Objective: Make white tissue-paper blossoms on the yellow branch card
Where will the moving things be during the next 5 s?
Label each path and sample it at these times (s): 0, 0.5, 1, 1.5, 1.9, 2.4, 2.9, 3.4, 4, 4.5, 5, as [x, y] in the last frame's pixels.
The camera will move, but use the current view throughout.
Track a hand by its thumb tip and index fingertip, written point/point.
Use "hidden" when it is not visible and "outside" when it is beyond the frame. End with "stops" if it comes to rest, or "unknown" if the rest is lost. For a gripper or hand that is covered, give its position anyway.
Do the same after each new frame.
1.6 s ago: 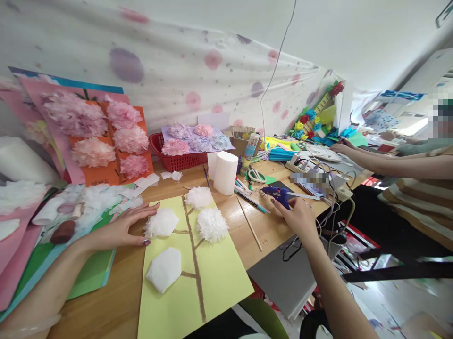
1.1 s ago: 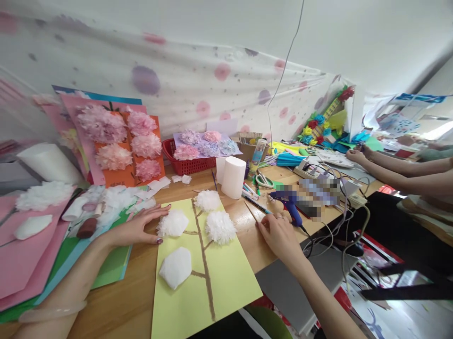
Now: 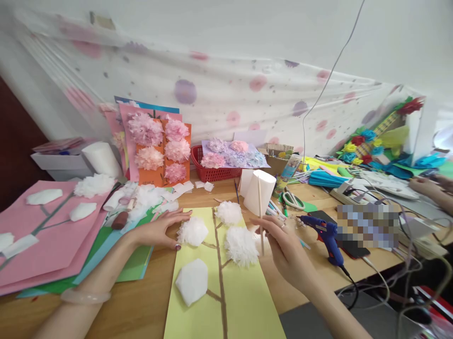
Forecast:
thin wooden stick: [260, 218] [240, 214] [243, 210] [242, 213] [243, 215] [247, 206] [243, 210] [242, 212] [243, 206] [242, 209] [234, 213]
small white tissue square: hidden hidden hidden hidden [162, 206] [192, 201] [203, 214] [205, 218] [204, 213] [203, 216] [196, 211]
left hand: [181, 247]/[192, 219] [169, 205]/[172, 200] [164, 206]/[161, 207] [163, 207]/[163, 208] [165, 209]/[163, 211] [187, 200]/[183, 194] [199, 214]/[198, 204] [205, 218]/[202, 207] [202, 216]/[197, 199] [204, 216]/[202, 202] [197, 211]/[192, 193]
right hand: [268, 231]/[250, 224] [235, 218]/[228, 219] [237, 218]/[227, 216] [236, 217]/[227, 219] [236, 217]/[228, 219] [246, 199]/[228, 213] [241, 200]/[227, 223] [242, 199]/[227, 221] [247, 195]/[231, 214] [242, 199]/[226, 221] [238, 200]/[224, 218]

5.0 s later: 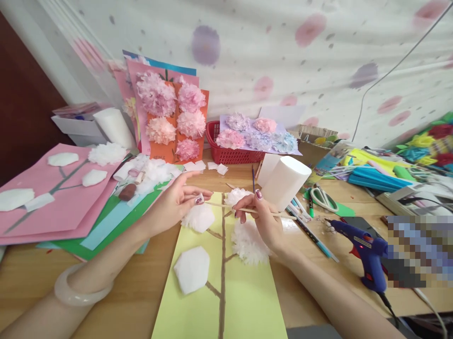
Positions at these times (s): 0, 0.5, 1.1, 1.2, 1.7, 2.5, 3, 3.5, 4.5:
thin wooden stick: [251, 211] [247, 205] [220, 202] [213, 203] [212, 205] [209, 200] [227, 195] [252, 226] [252, 203]
small white tissue square: [200, 199] [183, 207] [181, 216] [181, 215] [183, 216] [178, 219] hidden hidden hidden
left hand: [204, 197]/[201, 175] [189, 202]/[185, 175] [188, 214]/[185, 179] [188, 214]/[186, 178] [188, 213]/[188, 179] [168, 201]/[184, 187] [159, 187]/[164, 180] [175, 183]/[176, 181] [201, 196]/[199, 180]
right hand: [257, 191]/[235, 210] [258, 186]/[238, 205] [218, 175]/[209, 214] [210, 175]/[206, 214] [202, 180]/[202, 216] [198, 175]/[201, 211] [236, 166]/[220, 200] [246, 210]/[236, 223] [257, 182]/[241, 206]

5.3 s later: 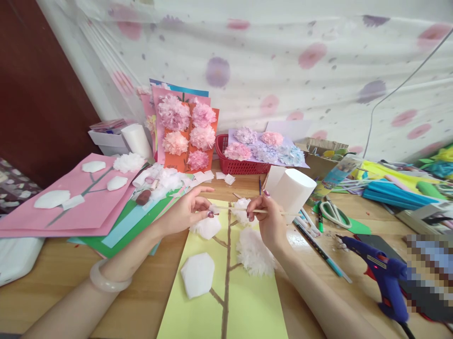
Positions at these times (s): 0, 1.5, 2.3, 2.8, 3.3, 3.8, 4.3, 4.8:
thin wooden stick: [259, 212] [245, 222] [240, 229] [240, 226] [239, 224] [247, 217] [255, 210] [255, 213]
small white tissue square: [214, 211] [204, 218] [200, 222] [197, 223] [197, 223] hidden hidden hidden
left hand: [213, 213]/[214, 192] [200, 221]/[208, 196] [200, 218]/[210, 196] [196, 207]/[205, 192] [203, 219]/[213, 203] [193, 195]/[200, 185] [179, 188]/[179, 187] [187, 189]/[186, 188]
right hand: [263, 193]/[249, 212] [250, 202]/[235, 226] [231, 211]/[221, 230] [236, 206]/[225, 226] [233, 207]/[224, 226] [260, 194]/[242, 217] [253, 197]/[242, 206] [249, 200]/[241, 209]

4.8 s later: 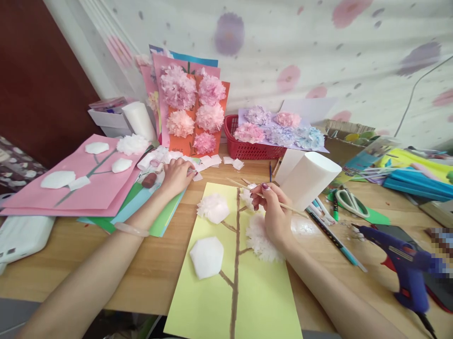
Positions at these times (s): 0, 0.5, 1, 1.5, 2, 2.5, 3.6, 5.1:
thin wooden stick: [269, 200] [273, 200] [265, 200] [267, 199] [267, 198] [272, 195] [266, 194] [237, 213]
small white tissue square: [196, 174] [211, 179] [219, 192] [221, 190] [220, 192] [221, 191] [212, 194] [203, 208]
left hand: [194, 173]/[192, 173] [210, 180]/[207, 171] [221, 191]/[217, 175] [222, 188]/[221, 177] [222, 195]/[222, 178] [222, 195]/[221, 176] [212, 197]/[215, 180] [203, 205]/[214, 186]
right hand: [263, 186]/[253, 195] [269, 185]/[258, 195] [274, 183]/[260, 199] [273, 182]/[258, 198] [274, 181]/[260, 196] [276, 180]/[267, 193] [279, 180]/[266, 195] [243, 197]/[232, 216]

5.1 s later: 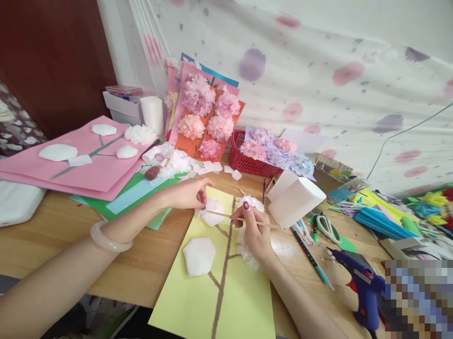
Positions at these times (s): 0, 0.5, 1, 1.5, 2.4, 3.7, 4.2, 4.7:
thin wooden stick: [236, 218] [238, 220] [222, 190] [253, 197] [271, 208] [266, 211] stops
small white tissue square: hidden hidden hidden hidden [188, 167] [224, 196] stops
left hand: [204, 206]/[215, 189] [204, 204]/[217, 190] [196, 190]/[208, 190] [188, 185]/[202, 186] [188, 164]/[192, 158] [227, 195]/[226, 181] [229, 197]/[227, 184] [229, 194]/[230, 186]
right hand: [245, 204]/[230, 220] [237, 204]/[228, 219] [211, 172]/[213, 199] [256, 176]/[245, 196] [275, 196]/[266, 207] [277, 200]/[259, 208] stops

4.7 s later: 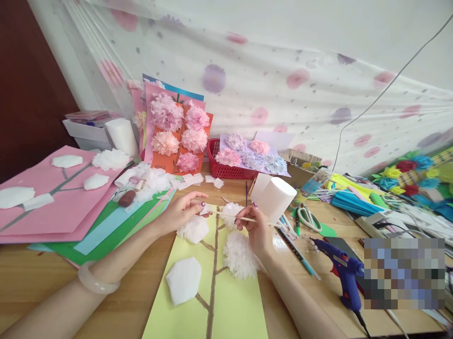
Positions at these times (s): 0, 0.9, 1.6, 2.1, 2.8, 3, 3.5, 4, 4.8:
thin wooden stick: [245, 218] [249, 217] [248, 220] [247, 220] [248, 216] [247, 221] [218, 234] [220, 234] [195, 218]
small white tissue square: [206, 209] [209, 207] [208, 207] [208, 208] [201, 204] [188, 210] [182, 229] [185, 226] [183, 222]
left hand: [207, 208]/[209, 199] [206, 212]/[210, 204] [208, 210]/[209, 209] [210, 211]/[211, 209] [201, 205]/[204, 208] [185, 212]/[187, 211] [181, 231]/[180, 232] [183, 227]/[181, 229] [180, 224]/[182, 228]
right hand: [252, 205]/[238, 219] [258, 203]/[246, 216] [254, 205]/[242, 219] [252, 205]/[239, 219] [260, 203]/[248, 216] [257, 206]/[246, 220] [222, 213]/[211, 234] [226, 214]/[213, 235] [183, 199]/[190, 226]

